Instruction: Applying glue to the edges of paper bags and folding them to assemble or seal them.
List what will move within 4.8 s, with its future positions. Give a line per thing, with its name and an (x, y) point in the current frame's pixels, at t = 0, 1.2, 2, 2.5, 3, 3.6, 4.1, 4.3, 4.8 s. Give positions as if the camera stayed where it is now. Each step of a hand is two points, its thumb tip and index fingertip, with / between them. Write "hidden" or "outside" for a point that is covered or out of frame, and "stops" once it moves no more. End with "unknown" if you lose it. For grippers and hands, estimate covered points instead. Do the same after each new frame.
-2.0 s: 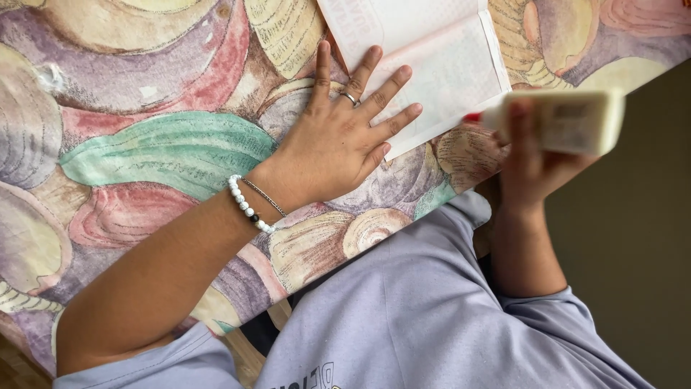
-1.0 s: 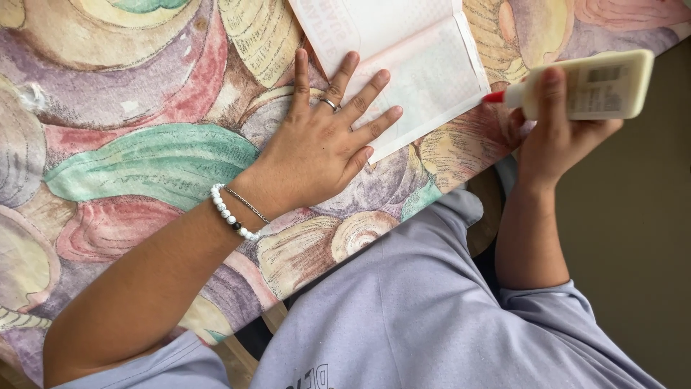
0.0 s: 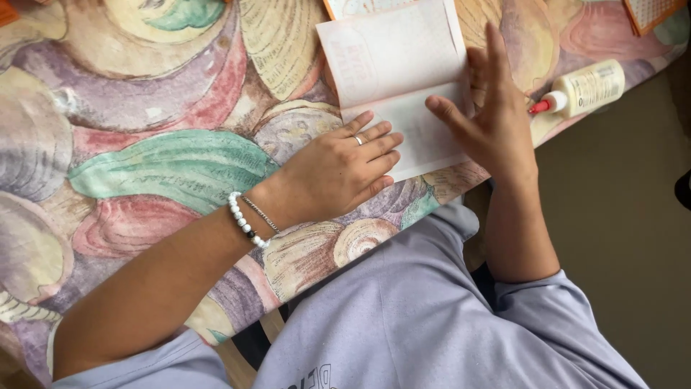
orange and white paper bag: (399, 89) (419, 161) (417, 122) (407, 137) (403, 128) (390, 99) (400, 92) (405, 95) (438, 127)
left hand: (393, 181)/(398, 155) (382, 135)/(394, 132) (394, 106)/(390, 72) (386, 108)/(384, 99) (382, 116)/(380, 96) (341, 75)/(326, 13) (333, 57)/(327, 69) (337, 62)/(330, 67) (393, 165)/(390, 116)
right hand: (436, 97)/(499, 23) (511, 112)/(514, 15) (457, 89)/outside (441, 92)/outside (445, 83)/(456, 74) (443, 116)/(478, 5) (484, 74)/outside (486, 70)/outside (462, 72)/(462, 62)

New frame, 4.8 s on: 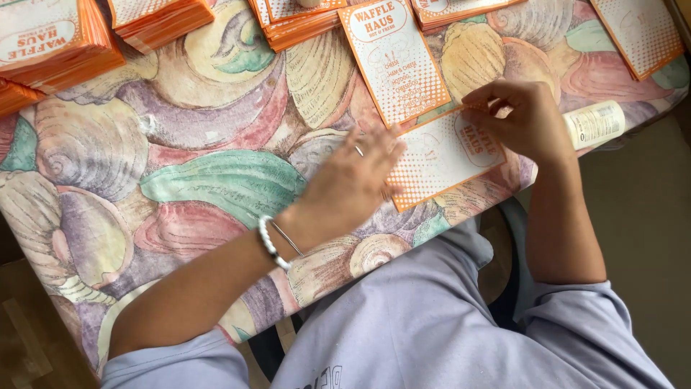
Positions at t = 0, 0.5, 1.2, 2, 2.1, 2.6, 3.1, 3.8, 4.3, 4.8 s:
white glue bottle with red tip: (592, 124) (592, 124) (592, 124) (592, 124) (592, 124) (592, 124) (592, 124) (592, 124) (592, 124) (628, 112)
orange and white paper bag: (445, 155) (431, 164) (463, 153) (604, 5) (608, 2) (614, 4) hidden hidden hidden hidden
orange and white paper bag: (393, 59) (393, 59) (393, 59) (393, 59) (393, 59) (393, 59) (400, 68) (388, 77) (384, 100) (381, 105)
left hand: (403, 184)/(402, 143) (402, 215)/(402, 161) (445, 263)/(444, 191) (402, 189)/(412, 147) (401, 190)/(413, 146) (402, 191)/(414, 148) (418, 185)/(404, 129) (385, 128)/(403, 92) (358, 162)/(376, 135) (383, 159)/(403, 125)
right hand: (467, 109)/(466, 101) (458, 126)/(443, 124) (495, 194)/(546, 156) (585, 28)/(625, 6) (586, 25)/(622, 21) (600, 4)/outside (413, 128)/(456, 91) (418, 145)/(423, 98) (581, 159)/(556, 102) (620, 124)/(640, 99)

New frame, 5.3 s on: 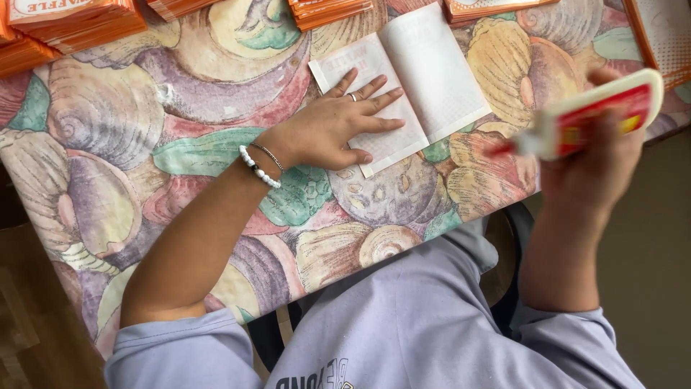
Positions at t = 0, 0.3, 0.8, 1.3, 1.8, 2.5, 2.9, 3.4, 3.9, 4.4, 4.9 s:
white glue bottle with red tip: (592, 117) (425, 153) (409, 143) (435, 128) (430, 129) (383, 144) (401, 131) (404, 134) (447, 120) (575, 103) (585, 119)
orange and white paper bag: (401, 89) (400, 84) (397, 85) (394, 84) (394, 85) (392, 86) (393, 84) (396, 85) (398, 87) (376, 97) (409, 75)
left hand: (367, 157)/(407, 125) (363, 160)/(404, 129) (365, 162)/(404, 128) (365, 161)/(404, 128) (365, 161)/(404, 128) (366, 159)/(406, 126) (366, 160)/(407, 125) (364, 160)/(404, 126) (364, 161)/(403, 127) (374, 166)/(399, 128) (435, 130)/(462, 101)
right hand: (611, 110)/(603, 79) (412, 150)/(434, 156) (396, 156)/(417, 156) (438, 125)/(461, 145) (441, 129)/(488, 138) (403, 144)/(415, 151) (425, 132)/(436, 146) (421, 134)/(437, 151) (457, 116)/(467, 133) (613, 109)/(565, 120) (562, 121)/(566, 126)

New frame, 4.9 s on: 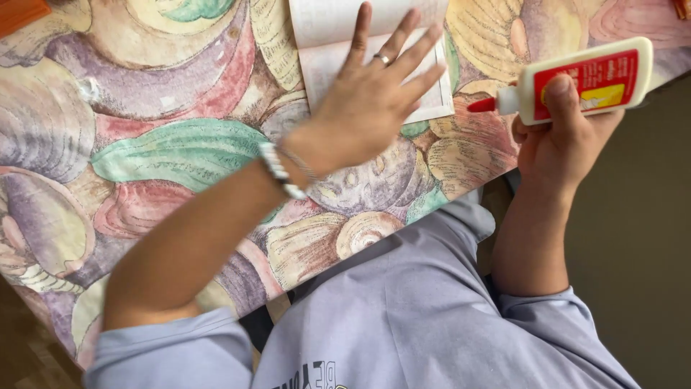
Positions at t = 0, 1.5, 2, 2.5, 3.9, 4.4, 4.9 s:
white glue bottle with red tip: (578, 84) (426, 131) (430, 131) (477, 100) (561, 55) (564, 54) (577, 53)
orange and white paper bag: (369, 38) (365, 58) (367, 57) (370, 55) (364, 56) (377, 87) (388, 87)
left hand: (409, 102)/(439, 62) (364, 145)/(376, 92) (363, 146)/(375, 93) (363, 147)/(377, 93) (362, 147)/(377, 93) (368, 163)/(386, 148) (368, 181)/(390, 159)
right hand: (559, 77)/(565, 80) (395, 130)/(414, 119) (403, 127)/(428, 126) (447, 92)/(488, 97) (540, 38)/(591, 47) (554, 38)/(655, 16) (424, 96)/outside

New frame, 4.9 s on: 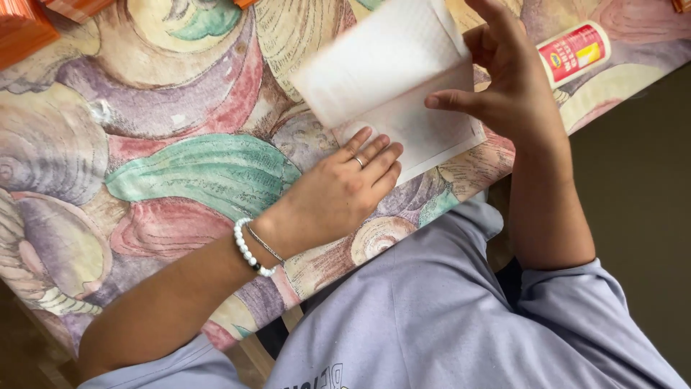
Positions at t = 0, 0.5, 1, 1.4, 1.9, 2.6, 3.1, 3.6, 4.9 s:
orange and white paper bag: (394, 95) (400, 108) (398, 179) (419, 110) (421, 137) (406, 159) (404, 71) (420, 104) (398, 110)
left hand: (378, 188)/(398, 165) (270, 68)/(288, 82) (371, 163)/(376, 170) (366, 136)/(358, 160) (397, 112)/(400, 89) (403, 129)/(404, 112) (306, 61)/(297, 12) (364, 80)/(358, 94) (361, 169)/(357, 110)
right hand: (429, 102)/outside (451, 108)/(466, 97) (433, 123)/(424, 105) (478, 108)/(501, 4) (462, 126)/(554, 12) (412, 128)/(421, 115) (445, 126)/(480, 47) (490, 86)/(550, 16) (381, 109)/(365, 90)

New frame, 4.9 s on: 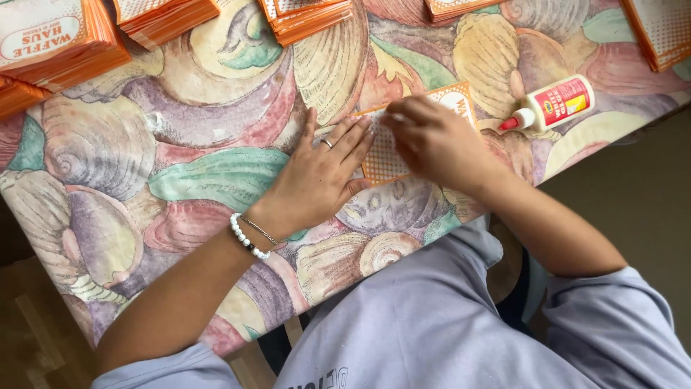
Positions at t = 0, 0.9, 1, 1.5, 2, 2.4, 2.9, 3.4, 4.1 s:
orange and white paper bag: (410, 135) (420, 150) (433, 166) (502, 132) (631, 22) hidden hidden hidden hidden
stack of orange and white paper bags: (662, 30) (662, 30) (662, 30) (662, 30) (662, 30) (657, 9) outside outside (383, 64)
left hand: (374, 184)/(373, 134) (399, 195)/(375, 139) (415, 226)/(386, 165) (427, 243)/(415, 200) (409, 223)/(406, 193) (405, 220)/(405, 192) (405, 219)/(407, 191) (434, 174)/(428, 134) (375, 107)/(366, 64)
right hand: (395, 134)/(382, 117) (481, 186)/(496, 138) (465, 224)/(492, 161) (559, 155)/(583, 139) (617, 39)/(657, 10) (627, 28)/(673, 34) (664, 26)/outside outside (393, 92)/(416, 28)

